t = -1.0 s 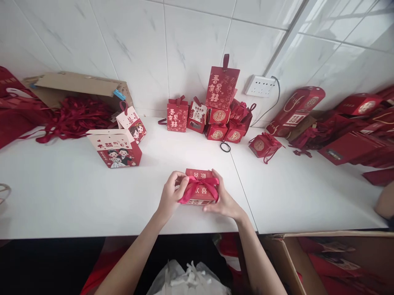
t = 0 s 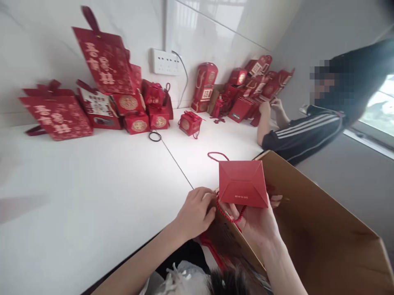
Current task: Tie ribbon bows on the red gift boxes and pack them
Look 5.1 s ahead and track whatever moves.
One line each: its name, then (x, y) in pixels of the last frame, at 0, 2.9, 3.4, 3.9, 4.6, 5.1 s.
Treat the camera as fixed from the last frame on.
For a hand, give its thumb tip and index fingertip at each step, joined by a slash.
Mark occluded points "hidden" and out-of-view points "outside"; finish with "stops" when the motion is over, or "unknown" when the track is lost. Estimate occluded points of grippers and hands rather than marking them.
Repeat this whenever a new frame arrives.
red gift box with round gold medallion and ribbon bow: (190, 124) (190, 124) (190, 124) (186, 125) (170, 146) (101, 191)
left hand: (212, 207)/(217, 198) outside outside unknown
right hand: (258, 184)/(236, 184) (178, 196)/(180, 201) (179, 192)/(180, 198) (183, 129)/(190, 119) (167, 153)/(171, 132) (76, 176)/(112, 149)

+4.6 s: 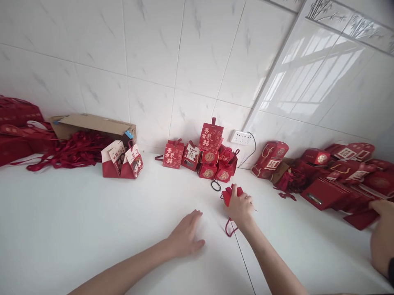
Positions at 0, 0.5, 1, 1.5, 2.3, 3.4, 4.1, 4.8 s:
large red and cream gift box with cartoon wedding couple: (113, 160) (113, 160) (113, 160) (113, 160) (113, 160) (117, 190) (229, 244) hidden
red gift box with round gold medallion and ribbon bow: (233, 197) (179, 208) (179, 200) (181, 201) (184, 202) (184, 205) stops
left hand: (201, 242)/(201, 215) (176, 200)/(174, 190) (169, 185)/(171, 191) (179, 195)/(175, 185) (181, 200)/(179, 186) (120, 187)/(89, 177) (188, 265)/(195, 240) (193, 244)/(197, 246)
right hand: (227, 202)/(237, 186) (177, 190)/(196, 181) (190, 191)/(187, 196) (188, 200)/(194, 203) (196, 229)/(195, 235) (203, 194)/(199, 202) (231, 251)/(228, 241) unknown

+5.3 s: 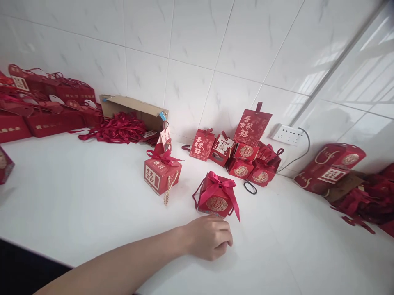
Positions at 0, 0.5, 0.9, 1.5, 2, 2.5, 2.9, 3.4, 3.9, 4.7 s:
red gift box with round gold medallion and ribbon bow: (216, 197) (216, 197) (214, 196) (216, 202) (218, 199) (218, 206) (221, 202) (218, 199) (217, 198) (223, 191)
red gift box with cream label, gold rope handle and ribbon: (163, 174) (163, 174) (164, 171) (197, 173) (196, 167) stops
left hand: (224, 241)/(227, 246) (194, 178)/(198, 173) (156, 150)/(150, 147) (190, 173)/(186, 170) (212, 191)/(204, 186) (206, 185)/(198, 194) (206, 190)/(200, 198) (200, 188)/(197, 197) (201, 184)/(201, 188) (196, 175)/(196, 179)

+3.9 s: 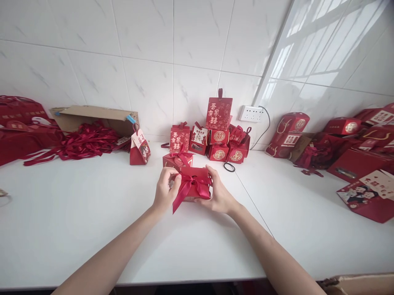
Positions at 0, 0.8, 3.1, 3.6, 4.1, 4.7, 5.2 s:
red gift box with round gold medallion and ribbon bow: (195, 184) (199, 177) hidden hidden hidden hidden hidden
red gift box with cream label, gold rope handle and ribbon: (177, 162) (177, 162) (177, 162) (177, 162) (177, 162) (186, 172) (200, 175)
left hand: (178, 176)/(179, 179) (173, 169)/(173, 173) unknown
right hand: (196, 202)/(205, 166) (198, 186)/(216, 160) unknown

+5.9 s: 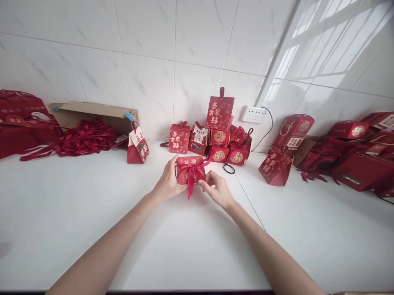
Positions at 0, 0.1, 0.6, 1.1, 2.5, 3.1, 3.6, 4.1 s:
red gift box with cream label, gold rope handle and ribbon: (190, 171) (190, 172) (186, 180) (192, 181) (204, 196) (200, 205) stops
left hand: (193, 185)/(178, 155) (194, 185)/(178, 156) (187, 185)/(180, 159) (180, 156)/(178, 165) (203, 175)/(203, 178) (201, 182)/(200, 186) stops
right hand: (198, 181)/(208, 186) (198, 180)/(205, 185) (235, 160)/(236, 166) (241, 148)/(238, 142) (210, 181)/(207, 183) (209, 189)/(210, 189) (209, 189)/(208, 188) (208, 186)/(210, 186)

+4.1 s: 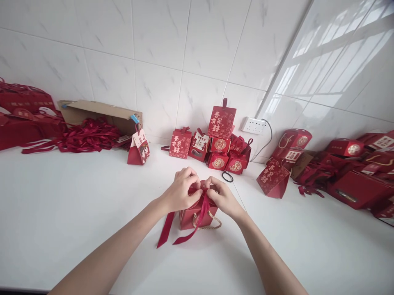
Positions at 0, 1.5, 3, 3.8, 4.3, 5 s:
red gift box with cream label, gold rope handle and ribbon: (198, 210) (197, 208) (197, 201) (196, 201) (188, 198) (189, 189)
left hand: (199, 189)/(198, 190) (201, 190)/(199, 191) (173, 159)/(176, 159) (166, 158)/(166, 154) (155, 133)/(152, 129) (189, 145)/(182, 145)
right hand: (208, 191)/(209, 191) (215, 189)/(215, 192) (244, 171)/(245, 171) (252, 170)/(254, 170) (246, 156)/(244, 160) (231, 144)/(229, 155)

